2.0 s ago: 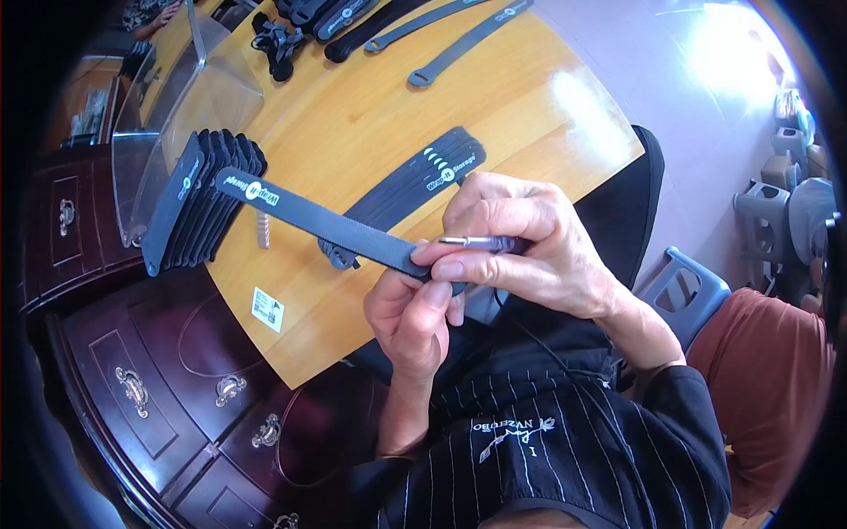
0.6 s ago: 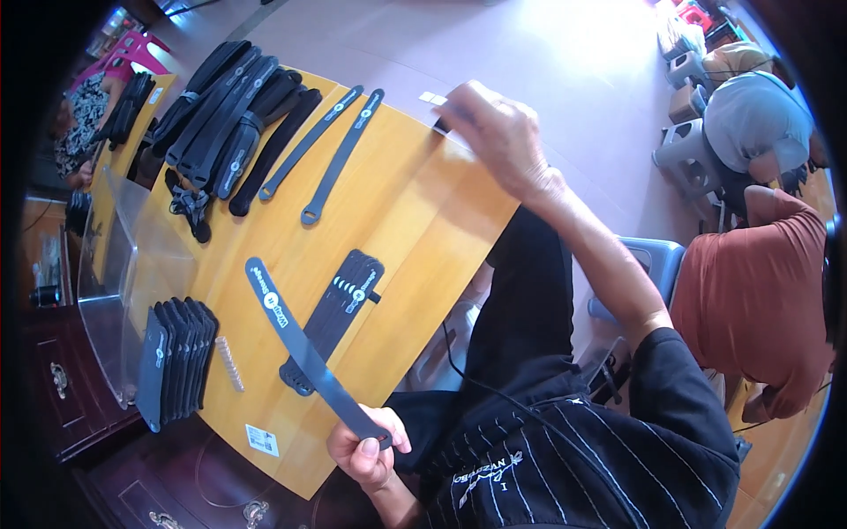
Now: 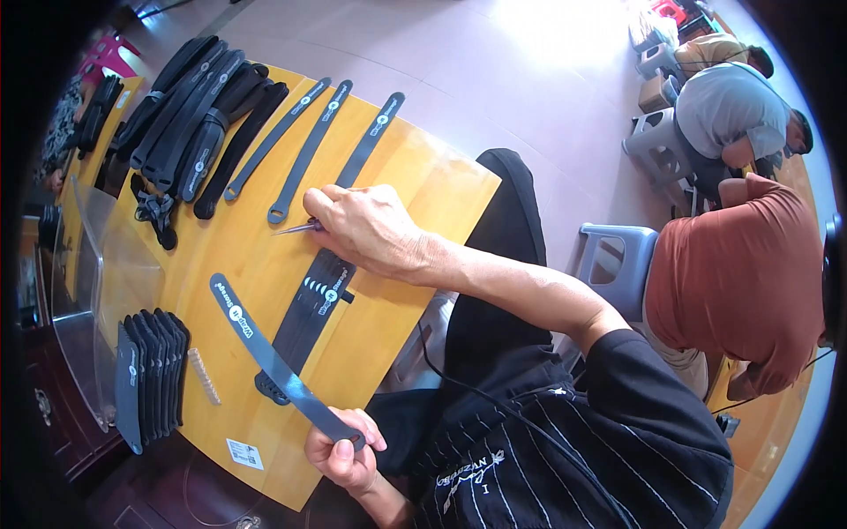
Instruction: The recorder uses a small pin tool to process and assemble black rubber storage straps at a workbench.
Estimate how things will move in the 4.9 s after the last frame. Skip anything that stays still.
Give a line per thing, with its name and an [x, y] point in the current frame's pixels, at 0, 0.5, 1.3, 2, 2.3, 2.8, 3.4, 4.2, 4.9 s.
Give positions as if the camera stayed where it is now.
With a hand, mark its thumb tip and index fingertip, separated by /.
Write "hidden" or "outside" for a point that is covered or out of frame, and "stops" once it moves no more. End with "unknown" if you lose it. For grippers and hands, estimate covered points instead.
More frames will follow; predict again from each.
small screwdriver with clear purple handle: [310, 226] [315, 228] [366, 395] [356, 306] [352, 243] [355, 107] [316, 401] [319, 398] [323, 391]
black storage strap with white logo: [278, 370] [279, 363] [282, 427] [278, 467] [288, 470] [237, 465] [252, 465] [274, 476] [287, 474]
left hand: [343, 443]/[352, 431] [344, 436]/[354, 423] [367, 446]/[351, 380] [310, 460]/[285, 434] [319, 456]/[287, 429] [245, 444]/[238, 418] [266, 427]/[254, 406] [284, 424]/[265, 408] [295, 408]/[273, 409]
right hand: [309, 235]/[325, 211] [303, 245]/[326, 217] [365, 432]/[357, 410] outside outside [292, 56]/[272, 37] [329, 406]/[303, 390] [339, 402]/[299, 387] [344, 394]/[310, 379]

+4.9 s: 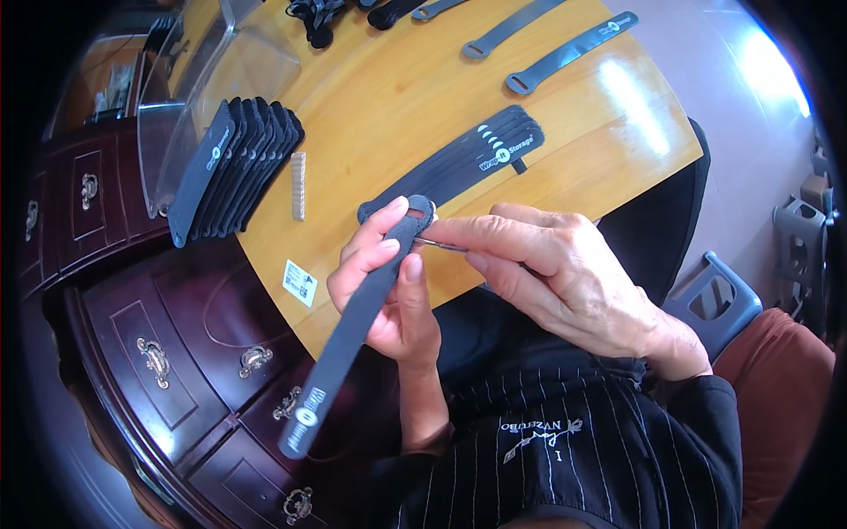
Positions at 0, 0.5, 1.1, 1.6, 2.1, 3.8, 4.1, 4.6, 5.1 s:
small screwdriver with clear purple handle: [459, 249] [466, 249] [467, 256] [467, 254] [471, 253] [460, 227] [470, 219] [454, 192] [448, 236]
black storage strap with white logo: [353, 327] [385, 335] [353, 318] [359, 323] [376, 333] [433, 321] [440, 317] [465, 329] [339, 302]
left hand: [410, 253]/[381, 243] [436, 259]/[401, 258] [410, 259]/[373, 245] [413, 256]/[378, 246] [423, 257]/[387, 253] [446, 234]/[421, 230] [448, 229]/[429, 231] [469, 237]/[455, 240] [397, 274]/[380, 245]
right hand: [482, 263]/[449, 228] [488, 260]/[452, 225] [487, 269]/[456, 237] [490, 266]/[456, 233] [495, 260]/[453, 232] [474, 244]/[449, 215] [478, 231]/[457, 205] [482, 222]/[475, 193] [485, 262]/[463, 223]

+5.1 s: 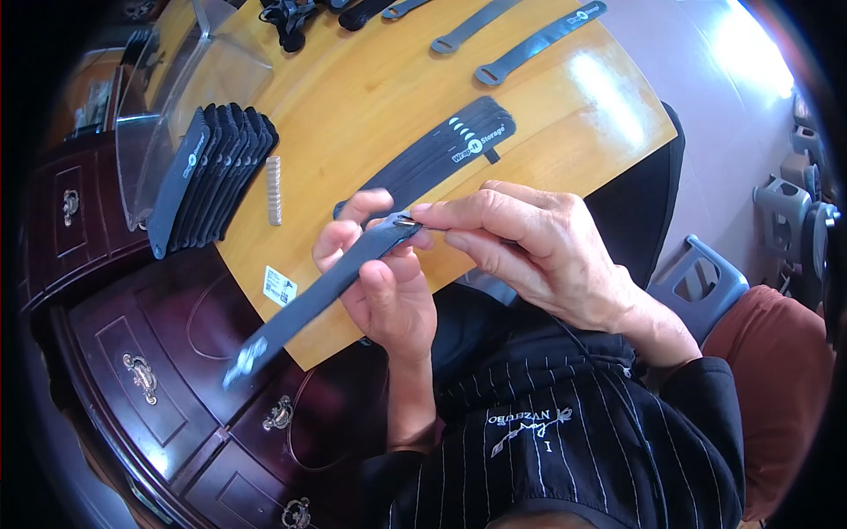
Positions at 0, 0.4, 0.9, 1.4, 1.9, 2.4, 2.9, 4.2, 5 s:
small screwdriver with clear purple handle: [421, 226] [435, 247] [455, 259] [456, 251] [463, 176] [507, 300] [500, 314] [561, 93] [537, 264]
black storage strap with white logo: [315, 299] [338, 320] [319, 329] [319, 295] [488, 239] [496, 314] [473, 328] [604, 62] [586, 74]
black storage strap with white logo: hidden hidden hidden hidden [507, 303] [398, 301] [443, 206] [512, 308] [481, 301]
left hand: [372, 267]/[354, 240] [440, 245]/[431, 236] [444, 263]/[460, 265] [460, 247]/[462, 250] [511, 336]/[508, 334] [431, 338]/[433, 344] [493, 328]/[485, 296] [497, 405]/[486, 387] [447, 339]/[438, 334]
right hand: [460, 250]/[435, 212] [484, 275]/[462, 233] [494, 271]/[463, 234] [501, 279]/[481, 242] [511, 217]/[486, 189] [492, 391]/[432, 261] [479, 349]/[453, 299] [564, 107]/[570, 89] [531, 296]/[536, 272]

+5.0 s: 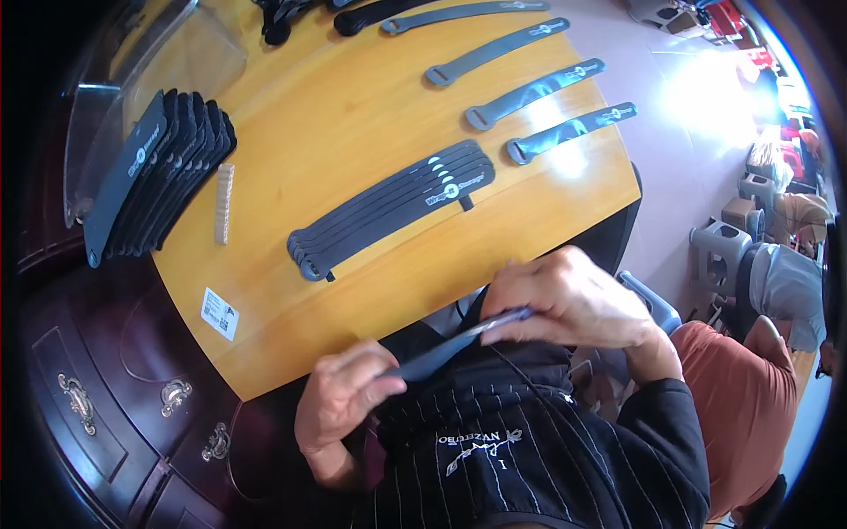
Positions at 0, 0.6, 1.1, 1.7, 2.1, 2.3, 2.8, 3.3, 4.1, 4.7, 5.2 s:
small screwdriver with clear purple handle: [503, 319] [566, 207] [568, 184] [564, 179] [566, 175] [559, 174] [558, 180] [542, 192] [532, 187] [524, 184] [521, 183]
black storage strap with white logo: [443, 350] [428, 278] [406, 245] [406, 244] [409, 240] [405, 242] [407, 239] [402, 237] stops
left hand: [406, 386]/[394, 379] [329, 320]/[338, 300] [315, 299]/[303, 291] [315, 289]/[303, 288] [318, 285]/[306, 290] [317, 287]/[305, 292] [323, 284]/[311, 292] [306, 288]/[298, 294] stops
right hand: [497, 350]/[501, 326] [522, 242]/[527, 232] [528, 205]/[530, 203] [528, 195]/[526, 193] [528, 192]/[524, 191] [523, 192]/[520, 193] [519, 195]/[519, 195] [502, 206]/[507, 193] [494, 197]/[507, 190] stops

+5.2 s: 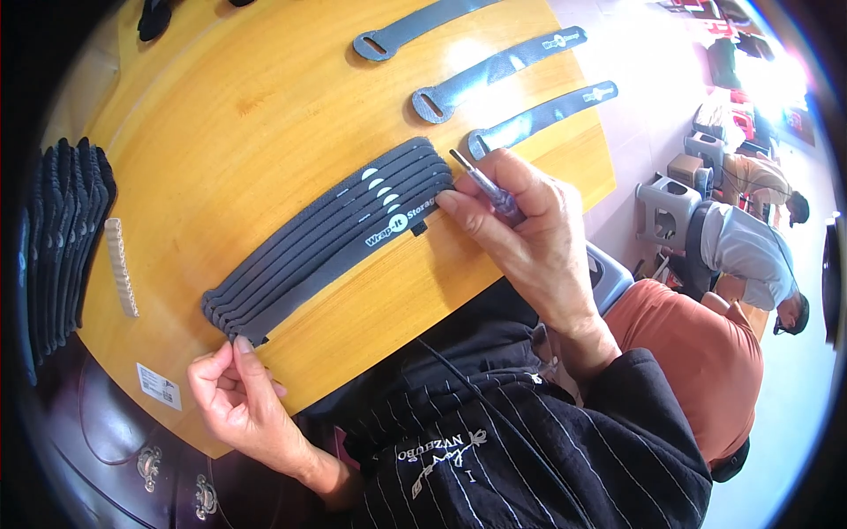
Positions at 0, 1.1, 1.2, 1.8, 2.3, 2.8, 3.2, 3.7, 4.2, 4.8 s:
small screwdriver with clear purple handle: [490, 188] [369, 234] [371, 224] [329, 257] [538, 143] [548, 153] [419, 316] [529, 238] [538, 194] [535, 184]
black storage strap with white logo: [543, 116] [543, 116] [543, 116] [543, 116] [538, 115] [512, 155] [398, 337] [372, 311] [353, 283] [351, 275]
black storage strap with white logo: [336, 266] [314, 273] [316, 269] [334, 260] stops
left hand: [240, 340]/[235, 350] [234, 335]/[229, 339] [235, 337]/[231, 340] [233, 322]/[238, 322] [236, 335]/[244, 324] [279, 358]/[290, 341] [386, 370]/[364, 352] [278, 373]/[267, 351] [264, 350]/[244, 353] [262, 340]/[244, 346]
right hand: [450, 205]/[473, 193] [362, 251]/[405, 229] [358, 244]/[400, 224] [323, 276]/[372, 249] [524, 147]/[523, 115] [527, 182]/[536, 153] [434, 321]/[431, 299] [487, 266]/[494, 249] [493, 223]/[500, 205] [490, 209]/[495, 197]

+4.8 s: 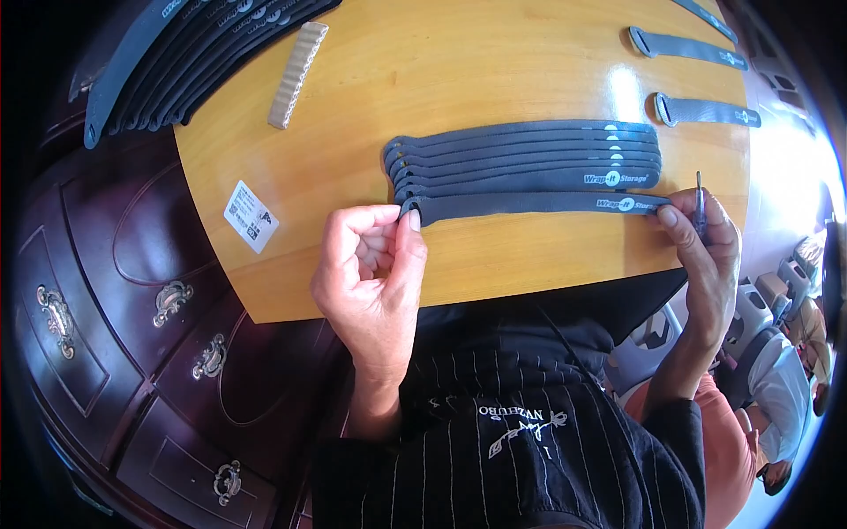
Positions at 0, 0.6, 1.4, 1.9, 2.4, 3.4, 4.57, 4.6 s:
small screwdriver with clear purple handle: [700, 212] [696, 205] [668, 197] [664, 194] [662, 188] [574, 203] [692, 116] [694, 118]
black storage strap with white logo: [709, 112] [709, 112] [709, 112] [709, 112] [709, 112] [709, 112] [709, 129] [709, 137]
black storage strap with white logo: [540, 202] [539, 200] [514, 196] [512, 196] [511, 193] [506, 180] stops
left hand: [414, 218]/[395, 213] [414, 215]/[397, 216] [391, 214]/[376, 221] [390, 214]/[374, 223] [393, 213]/[379, 220] [450, 216]/[455, 205] [364, 181]/[413, 155] [368, 182]/[415, 155]
right hand: [663, 212]/[665, 207] [659, 207]/[661, 205] [643, 196]/[653, 200] [638, 193]/[655, 202] [641, 189]/[657, 196] [570, 214]/[588, 210] [686, 120]/[690, 106] [687, 121]/[693, 108]

